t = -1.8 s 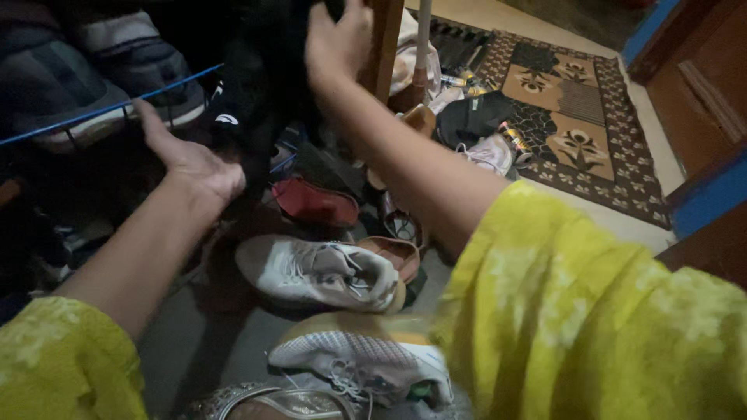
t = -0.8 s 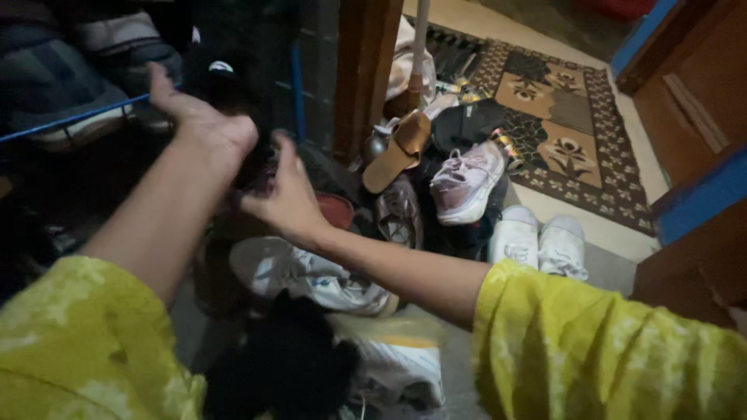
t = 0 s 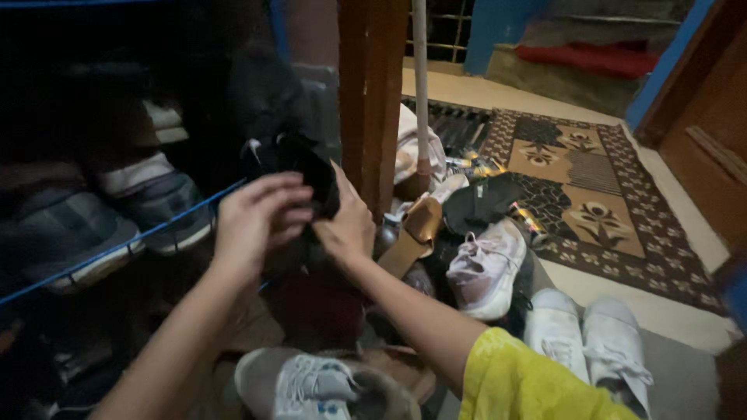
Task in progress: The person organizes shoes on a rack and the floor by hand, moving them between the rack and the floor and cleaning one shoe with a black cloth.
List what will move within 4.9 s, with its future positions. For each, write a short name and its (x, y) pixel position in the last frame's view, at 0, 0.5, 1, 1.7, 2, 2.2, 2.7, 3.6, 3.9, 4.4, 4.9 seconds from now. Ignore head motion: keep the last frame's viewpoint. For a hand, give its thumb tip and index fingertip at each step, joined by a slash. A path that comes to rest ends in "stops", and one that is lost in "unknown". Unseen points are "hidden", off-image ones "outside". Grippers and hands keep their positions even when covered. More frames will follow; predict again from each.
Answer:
black sneaker with white swoosh: (278, 140) (267, 115) (251, 73) (256, 100) (264, 111) (277, 101) (294, 47) outside outside outside outside
left hand: (280, 193)/(293, 184) (299, 202)/(290, 143) (297, 163)/(276, 95) (267, 160)/(273, 114) (265, 175)/(281, 133) (288, 181)/(296, 134) (293, 173)/(315, 121) (195, 7)/outside (216, 11)/outside (213, 43)/outside (220, 118)/(195, 13)
right hand: (317, 211)/(334, 159) (312, 140)/(320, 113) (287, 92)/(302, 82) (277, 127)/(305, 111) (271, 152)/(314, 107) (286, 147)/(326, 102) (302, 132)/(362, 81) (203, 43)/outside (231, 72)/outside (239, 85)/outside (247, 203)/(237, 145)

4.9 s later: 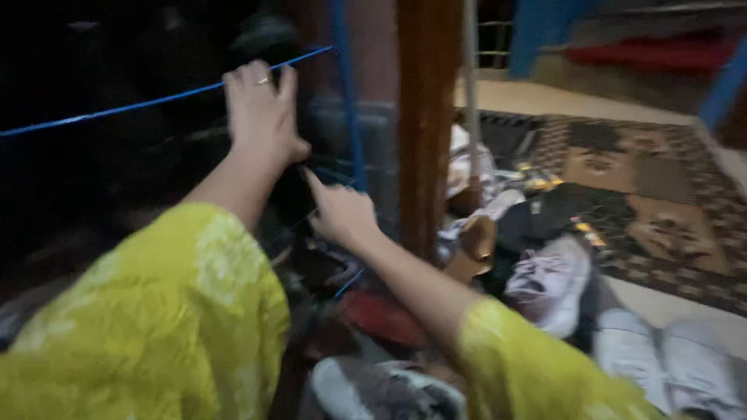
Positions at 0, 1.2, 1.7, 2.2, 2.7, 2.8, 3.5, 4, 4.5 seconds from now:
black cloth: hidden hidden hidden outside outside outside outside (352, 361) (391, 349)
left hand: (294, 152)/(277, 66) outside (53, 31)/outside (257, 195)/(244, 143) outside outside outside (323, 350)/(316, 340) (395, 394)/(360, 377)
right hand: (316, 223)/(307, 173) (15, 138)/(64, 63) (70, 131)/(73, 116) (252, 278)/(245, 239) outside/(350, 400) outside/(349, 418) outside (365, 359)/(351, 337) (395, 341)/(370, 335)

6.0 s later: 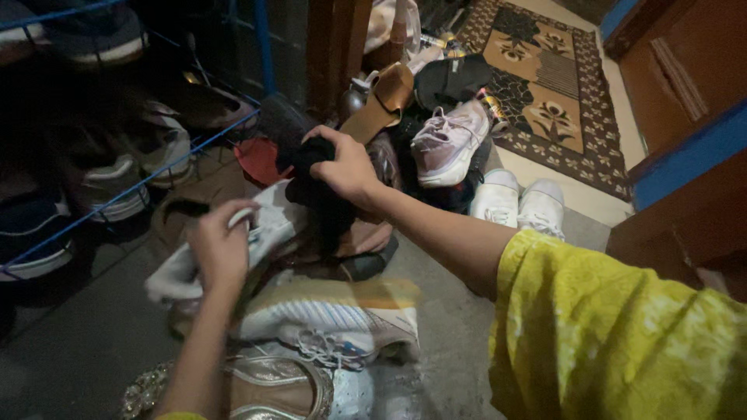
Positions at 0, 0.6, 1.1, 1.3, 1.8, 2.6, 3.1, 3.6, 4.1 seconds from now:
black cloth: (317, 192) (286, 200) (265, 211) (268, 212) (286, 158) (287, 101) (177, 196) (135, 218) (197, 158)
white knit sneaker with yellowish sole: (233, 245) (217, 263) (224, 261) (229, 261) (227, 242) (206, 184) (240, 163) (249, 167) (225, 135)
left hand: (237, 222)/(249, 199) (229, 251)/(218, 272) (183, 254)/(196, 248) (197, 238)/(227, 238) (232, 224)/(253, 220) (255, 177)/(261, 178) (250, 179)/(260, 174) (226, 181)/(253, 164) (125, 184)/(194, 158)
right hand: (316, 170)/(311, 143) (285, 187)/(276, 157) (253, 200)/(239, 166) (262, 203)/(248, 173) (304, 158)/(284, 115) (321, 111)/(300, 80) (229, 189)/(170, 172) (191, 194)/(175, 164) (222, 207)/(211, 168)

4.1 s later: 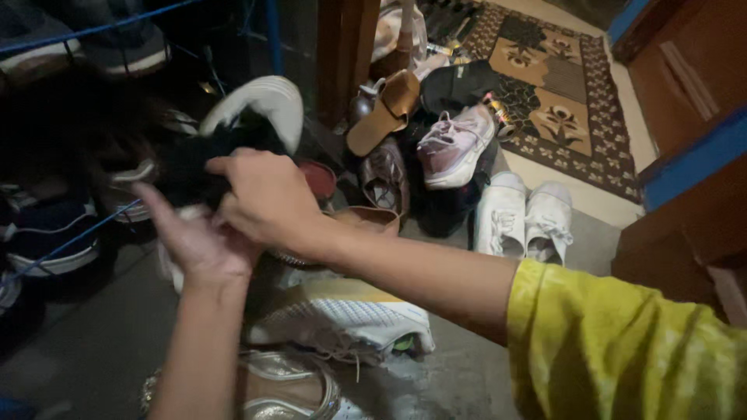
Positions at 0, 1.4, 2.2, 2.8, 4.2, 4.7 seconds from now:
black cloth: (210, 163) (284, 289) (255, 175) (232, 120) (290, 292) (290, 292)
white knit sneaker with yellowish sole: (239, 140) (170, 137) (197, 158) (238, 220) (203, 179) (276, 127)
left hand: (142, 189)/(207, 164) (167, 180)/(182, 152) (183, 215)/(201, 183) (199, 224)/(227, 192) (164, 194)/(187, 157) (249, 123)/(285, 115)
right hand: (234, 211)/(223, 173) (292, 252)/(276, 234) (278, 221)/(286, 198) (228, 140)/(218, 98) (248, 325)/(284, 215) (320, 187)/(338, 144)

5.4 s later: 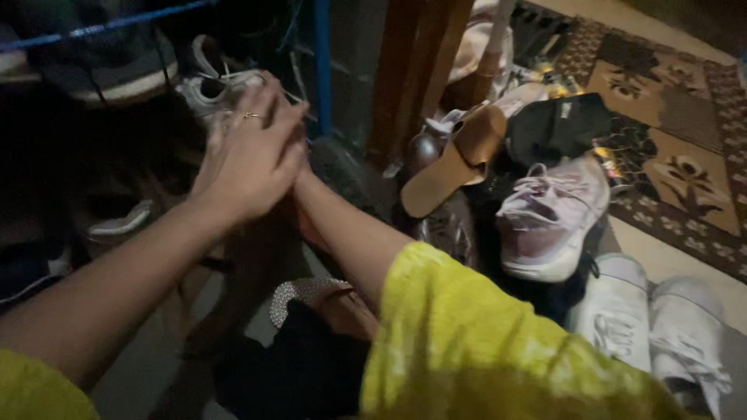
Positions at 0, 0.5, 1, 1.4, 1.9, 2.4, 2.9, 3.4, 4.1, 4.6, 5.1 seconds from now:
black cloth: (292, 371) (292, 371) (292, 371) (292, 371) (292, 371) (292, 371) (358, 388) (327, 245) (296, 296) (310, 289) (241, 339)
white knit sneaker with yellowish sole: (222, 93) (243, 119) (236, 118) (237, 120) (228, 124) stops
left hand: (297, 149)/(296, 101) (296, 187)/(272, 148) (293, 182)/(266, 151) (301, 183)/(262, 151) (300, 191)/(260, 158) (308, 287)/(306, 295) outside/(312, 404) outside outside outside outside
right hand: (272, 109)/(265, 80) (276, 155)/(291, 116) (270, 157)/(288, 119) (272, 159)/(289, 126) (285, 202)/(280, 143) (314, 317)/(299, 274) outside/(327, 416) (326, 316)/(317, 280) (306, 302)/(308, 294) (322, 289)/(327, 280) (241, 392)/(246, 378)

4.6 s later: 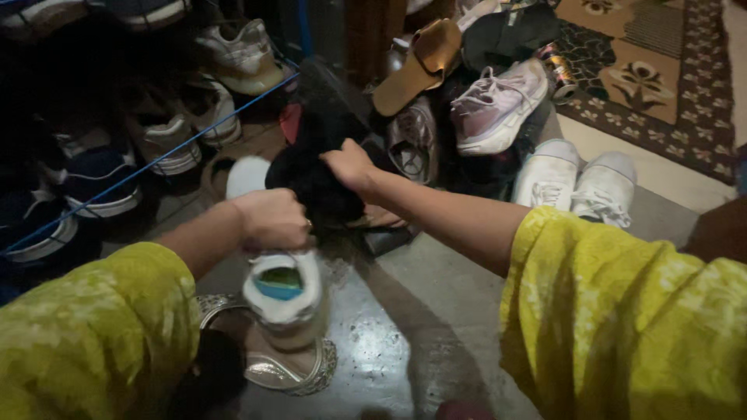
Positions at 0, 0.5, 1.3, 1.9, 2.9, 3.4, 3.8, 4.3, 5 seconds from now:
black cloth: (315, 175) (268, 205) (242, 202) (235, 212) outside (356, 12) (228, 48) (294, 6) outside
white knit sneaker with yellowish sole and green insole: (274, 251) (269, 258) (254, 242) (258, 244) (269, 69) (246, 105) (252, 107) (235, 90) (161, 98)
left hand: (284, 243)/(287, 241) (274, 254)/(259, 253) (279, 257)/(272, 254) (253, 222)/(273, 209) outside (280, 33)/(310, 70) (313, 127)/(319, 112) (309, 117)/(309, 107) (254, 87)/(247, 97)
right hand: (323, 155)/(327, 155) (276, 207)/(277, 209) (261, 222)/(271, 202) (269, 228)/(266, 212) (267, 46)/(264, 47) outside (234, 20)/(222, 10) (335, 14)/outside outside

